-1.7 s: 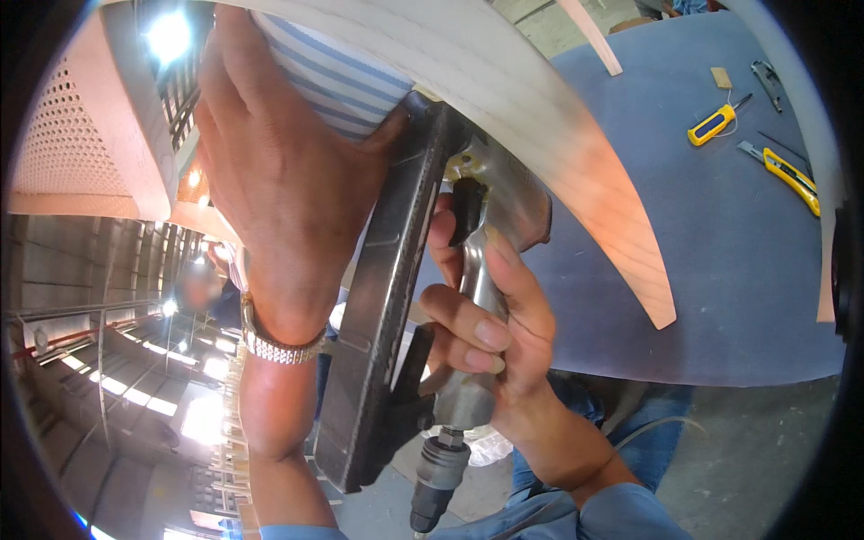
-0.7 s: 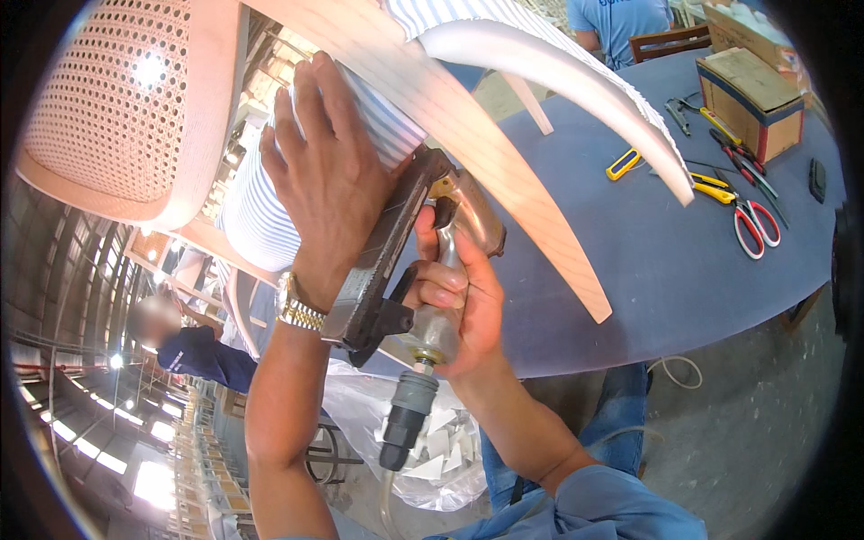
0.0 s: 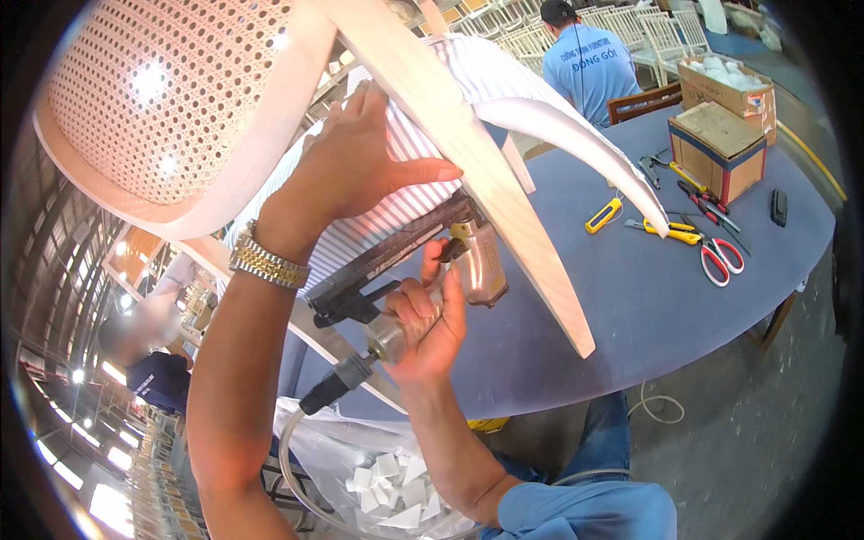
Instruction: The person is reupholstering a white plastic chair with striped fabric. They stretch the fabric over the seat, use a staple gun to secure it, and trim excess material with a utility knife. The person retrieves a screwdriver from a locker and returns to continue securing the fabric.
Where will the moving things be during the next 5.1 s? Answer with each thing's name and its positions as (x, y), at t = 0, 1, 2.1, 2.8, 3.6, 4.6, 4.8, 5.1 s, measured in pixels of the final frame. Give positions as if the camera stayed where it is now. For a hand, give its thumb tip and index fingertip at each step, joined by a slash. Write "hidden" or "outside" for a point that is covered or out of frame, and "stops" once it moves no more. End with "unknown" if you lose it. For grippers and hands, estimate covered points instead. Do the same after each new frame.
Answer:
cane-back armchair with striped fabric seat: (378, 155) (378, 155) (360, 188) (362, 192) (309, 258) (344, 184) (354, 198) (341, 183)
pneumatic staple gun: (416, 270) (636, 343) (652, 278) stops
left hand: (446, 178)/(391, 82) (439, 174)/(416, 122) outside (320, 386)/(301, 373) (377, 387)/(364, 378) (393, 251)/(413, 217) (379, 284)/(398, 230) (467, 243)/(454, 211)
right hand: (455, 272)/(445, 244) (643, 361)/(632, 326) (530, 242)/(552, 216) (538, 239)/(552, 217) (499, 208)/(506, 184) (475, 199)/(480, 197) (484, 205)/(481, 207) (515, 231)/(510, 223)

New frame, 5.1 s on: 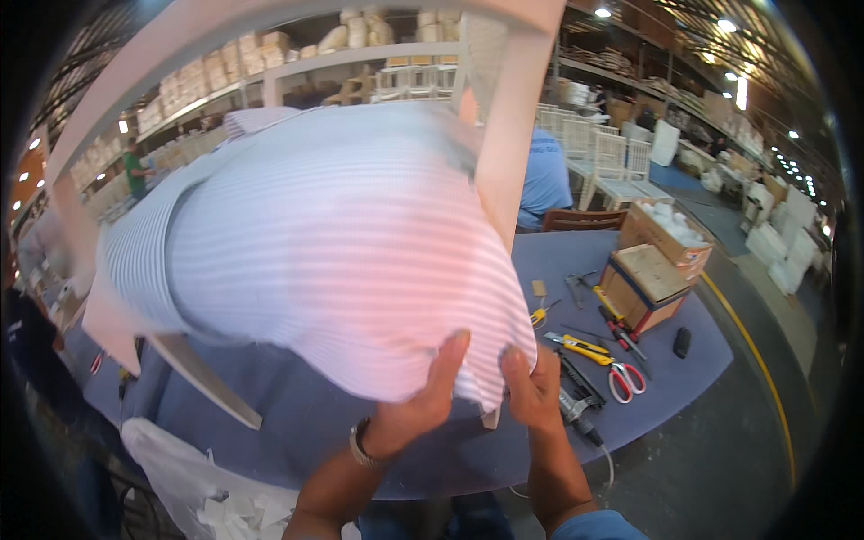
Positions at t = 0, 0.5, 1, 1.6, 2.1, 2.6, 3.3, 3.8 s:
cane-back armchair with striped fabric seat: (331, 236) (337, 215) (340, 225) (317, 206) (331, 214) (332, 210) (308, 212) (304, 256)
left hand: (457, 359)/(459, 324) (468, 388)/(470, 357) (453, 403)/(456, 365) (426, 288)/(450, 198) (430, 339)/(457, 265) (450, 347)/(477, 292) (478, 257)/(443, 169) (472, 287)/(420, 176)
right hand: (504, 355)/(491, 340) (490, 300)/(512, 258) (478, 289)/(482, 265) (488, 289)/(492, 266) (497, 315)/(517, 290) (503, 317)/(518, 297) (466, 334)/(478, 309) (464, 362)/(479, 365)

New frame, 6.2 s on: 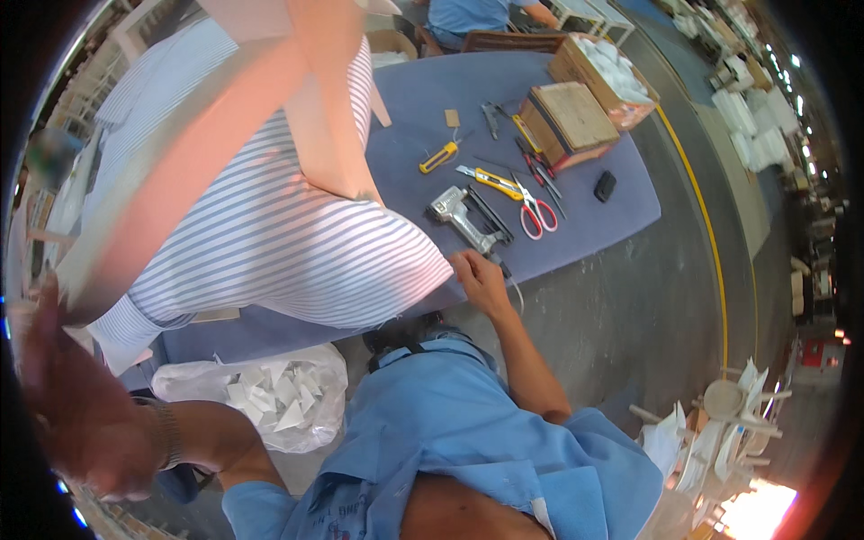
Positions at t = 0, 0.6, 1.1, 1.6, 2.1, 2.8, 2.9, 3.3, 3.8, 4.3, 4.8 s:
right hand: (456, 257)/(454, 262) (449, 247)/(442, 234) (408, 309)/(410, 305) (302, 430)/(301, 424) (307, 456)/(310, 452) (270, 534)/(272, 531) outside outside outside outside outside

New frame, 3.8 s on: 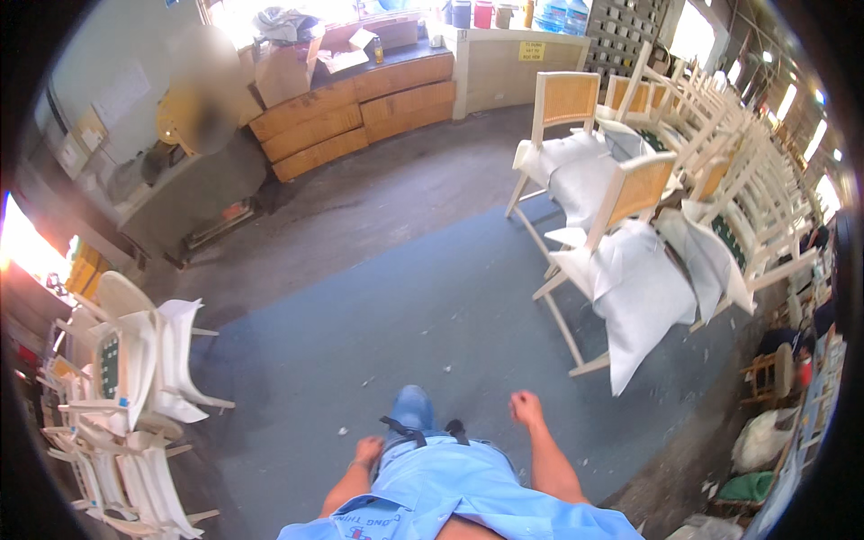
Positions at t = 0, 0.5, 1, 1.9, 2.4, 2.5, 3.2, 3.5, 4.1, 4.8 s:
left hand: (382, 440)/(383, 441) (376, 243)/(373, 245) (430, 164)/(427, 170) (512, 74)/(512, 77) (555, 102)/(553, 103) (564, 99)/(562, 101) (622, 32)/(621, 32) (625, 10)/(625, 9) (629, 6)/outside (626, 4)/outside
right hand: (513, 395)/(512, 398) (496, 281)/(495, 286) (498, 150)/(499, 155) (554, 150)/(553, 152) (614, 106)/(613, 108) (618, 118)/(617, 120) (639, 116)/(639, 118) (645, 85)/(644, 86) (635, 48)/(634, 48) (607, 3)/(606, 2)

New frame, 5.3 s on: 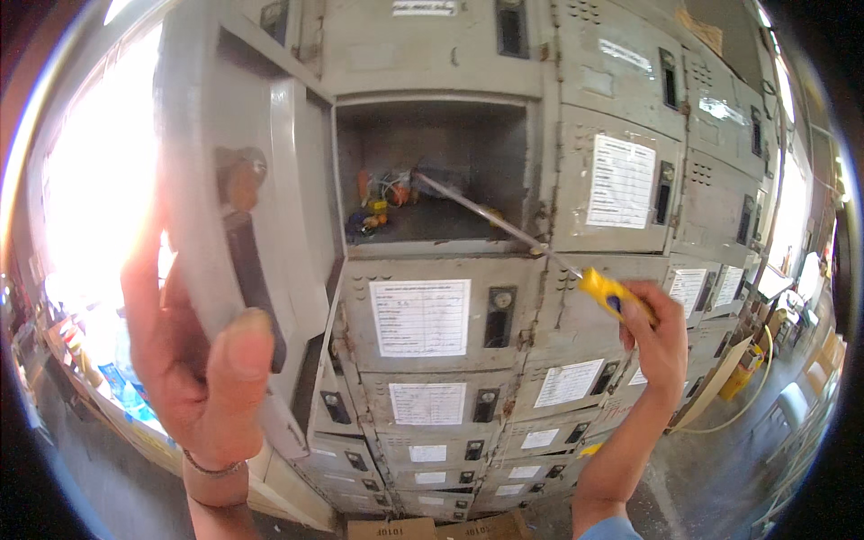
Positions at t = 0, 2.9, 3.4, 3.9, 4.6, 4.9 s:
long yellow-handled screwdriver: (560, 263) (145, 482) (114, 480) (70, 451) hidden hidden
right hand: (620, 300)/(615, 292) (144, 479)/(155, 483) (111, 479)/(118, 483) (69, 450)/(74, 453) unknown

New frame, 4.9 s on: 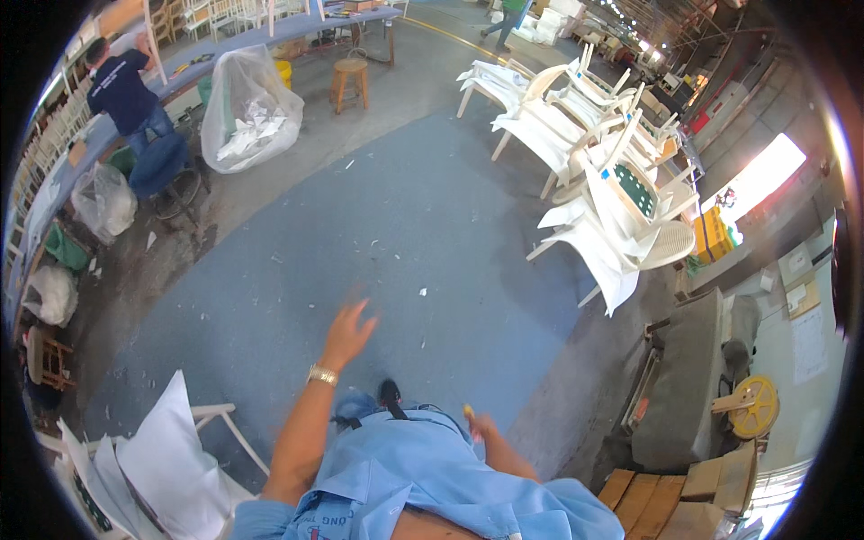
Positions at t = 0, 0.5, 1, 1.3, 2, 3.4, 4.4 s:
cane-back armchair with striped fabric seat: hidden hidden hidden (293, 7) (293, 7) outside outside
long yellow-handled screwdriver: (467, 410) (402, 227) (369, 142) (356, 109) (362, 104) (364, 30) outside
left hand: (374, 320)/(365, 299) (263, 332)/(268, 337) (310, 127)/(307, 130) (273, 186)/(275, 186) (289, 77)/(288, 81) (312, 11)/(310, 11) (312, 0)/(310, 3)
right hand: (462, 411)/(470, 432) (410, 240)/(414, 234) (385, 211)/(389, 214) (360, 114)/(365, 115) (362, 107)/(364, 109) (357, 33)/(359, 35) outside

